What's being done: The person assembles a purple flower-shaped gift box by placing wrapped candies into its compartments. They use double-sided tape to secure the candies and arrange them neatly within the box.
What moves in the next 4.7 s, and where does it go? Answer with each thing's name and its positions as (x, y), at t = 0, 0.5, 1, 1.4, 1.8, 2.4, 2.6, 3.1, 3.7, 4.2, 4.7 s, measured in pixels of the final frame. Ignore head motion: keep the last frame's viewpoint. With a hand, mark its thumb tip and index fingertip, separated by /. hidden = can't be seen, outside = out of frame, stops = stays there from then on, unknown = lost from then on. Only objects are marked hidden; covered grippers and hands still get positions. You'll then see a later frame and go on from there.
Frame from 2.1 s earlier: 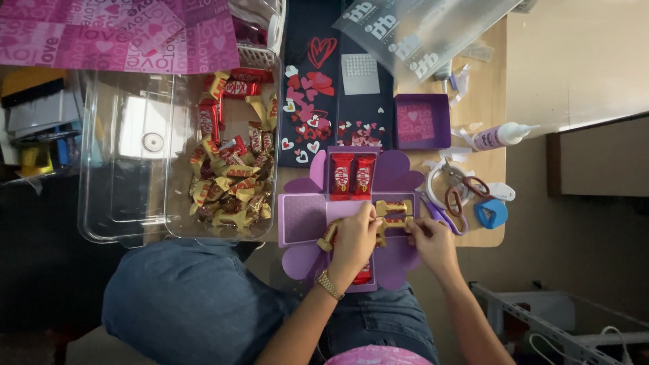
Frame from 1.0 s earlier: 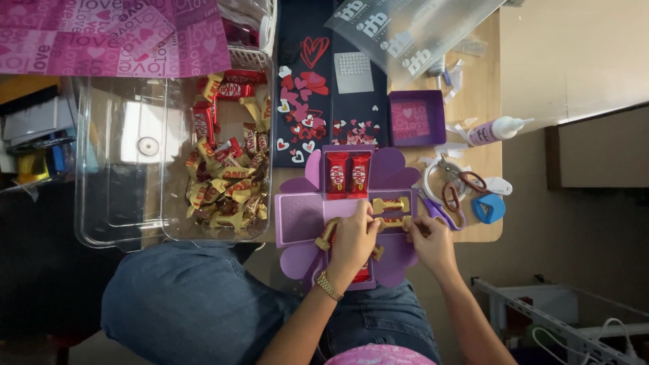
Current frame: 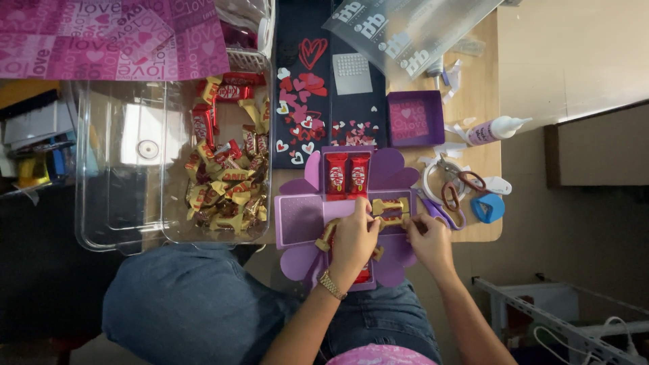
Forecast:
gold-wrapped mini candy bar: (376, 252) (376, 252) (376, 252) (376, 252) (366, 252) (357, 242) (347, 238) (318, 228) (318, 233) (321, 228) (314, 222)
small white tape backing strip: hidden hidden hidden hidden hidden hidden (357, 237) (322, 223) (322, 227) (326, 225) (317, 223)
left hand: (378, 223)/(372, 213) (378, 224)/(372, 214) (376, 230)/(371, 227) (360, 240)/(357, 235) (360, 243)/(366, 237) (361, 246)/(358, 247) (345, 248)/(348, 250) (315, 236)/(325, 248) (318, 241)/(327, 253) (319, 241)/(327, 254) (318, 242)/(318, 256)
right hand: (407, 222)/(406, 223) (404, 220)/(405, 224) (410, 227)/(410, 221) (375, 259)/(381, 245) (370, 262)/(372, 243) (367, 255)/(374, 226) (363, 243)/(361, 228) (317, 234)/(320, 225) (321, 236)/(325, 214) (323, 236)/(331, 211) (319, 237)/(315, 233)

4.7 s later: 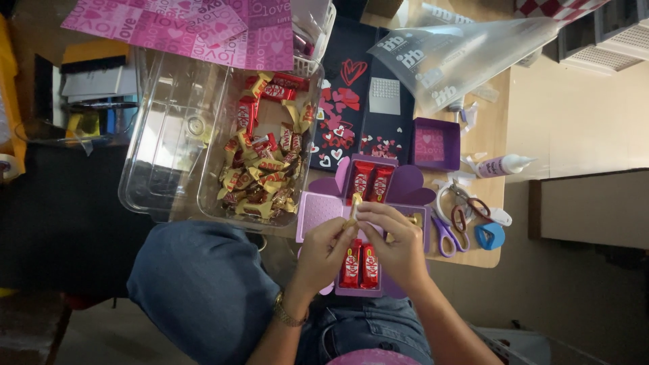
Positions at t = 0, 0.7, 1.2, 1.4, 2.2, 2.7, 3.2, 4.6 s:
gold-wrapped mini candy bar: (355, 209) (361, 214) (374, 229) (372, 230) (348, 229) (340, 221) (329, 212) (325, 206)
small white tape backing strip: (356, 211) (415, 191) hidden hidden hidden hidden hidden hidden
left hand: (355, 228)/(351, 243) (354, 231)/(347, 245) (352, 233)/(361, 226) (355, 234)/(365, 226) (336, 237)/(334, 228) (327, 224)/(325, 213) (316, 212)/(314, 210) (313, 206)/(312, 204)
right hand: (356, 224)/(354, 219) (431, 191)/(424, 193) (417, 201)/(413, 201) (385, 227)/(374, 230) (358, 222)/(356, 221) (353, 219)/(352, 216) (341, 213)/(341, 210) (338, 208)/(338, 208)

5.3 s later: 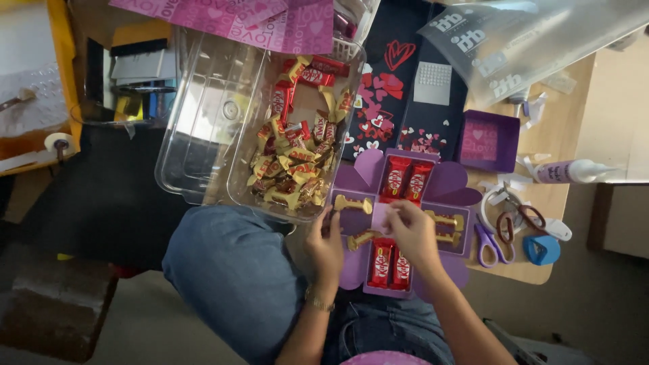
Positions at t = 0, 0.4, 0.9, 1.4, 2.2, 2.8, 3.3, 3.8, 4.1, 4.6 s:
left hand: (334, 212)/(330, 206) (379, 234)/(366, 201) (375, 249)/(359, 204) (365, 241)/(363, 233) (366, 245)/(361, 226) (370, 250)/(363, 250) (370, 249)/(363, 248) (364, 248)/(360, 246) stops
right hand: (389, 213)/(386, 207) (400, 235)/(399, 230) (381, 237)/(379, 223) (376, 239)/(374, 233) (368, 254)/(367, 253) (374, 245)/(371, 236) (374, 244)/(368, 235) (367, 246)/(364, 235) stops

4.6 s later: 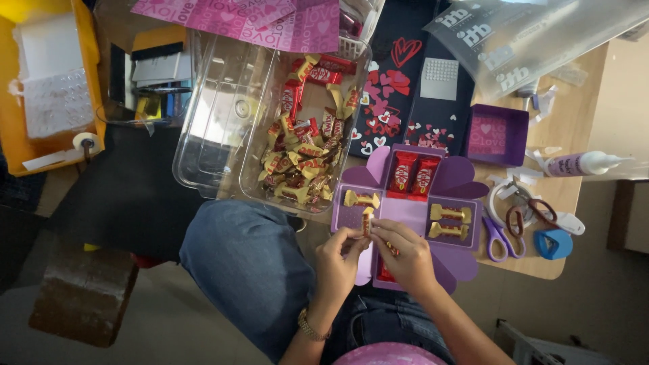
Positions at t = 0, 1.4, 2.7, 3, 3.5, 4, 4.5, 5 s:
gold-wrapped mini candy bar: (367, 223) (370, 225) (375, 230) (376, 230) (369, 221) (389, 234) (394, 246) (383, 233)
left hand: (370, 240)/(365, 238) (371, 240)/(365, 239) (371, 244)/(370, 238) (373, 245)/(370, 238) (364, 238)/(359, 232) (377, 249)/(381, 245) (380, 261)/(389, 259) (367, 241)/(367, 234)
right hand: (373, 238)/(369, 230) (375, 238)/(374, 230) (383, 230)/(384, 221) (386, 227)/(386, 228) (471, 234)/(457, 228) (465, 223)/(463, 212) (405, 245)/(400, 245) (399, 241)/(397, 241)

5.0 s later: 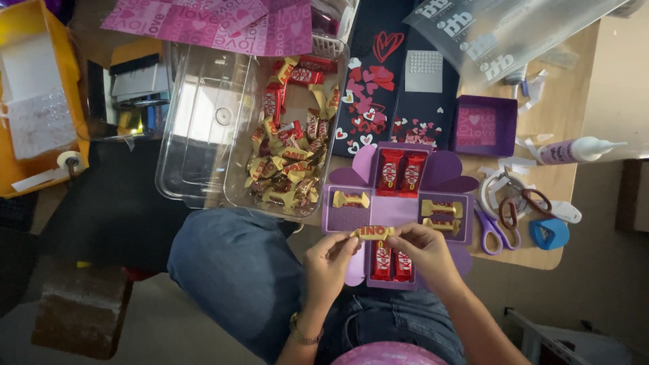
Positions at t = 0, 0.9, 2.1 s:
gold-wrapped mini candy bar: (373, 232) (352, 213) (352, 216)
left hand: (356, 242)/(357, 235) (337, 216)/(335, 214) (337, 217)/(336, 214)
right hand: (390, 240)/(388, 239) (367, 220)/(367, 219) (371, 221)/(368, 219)

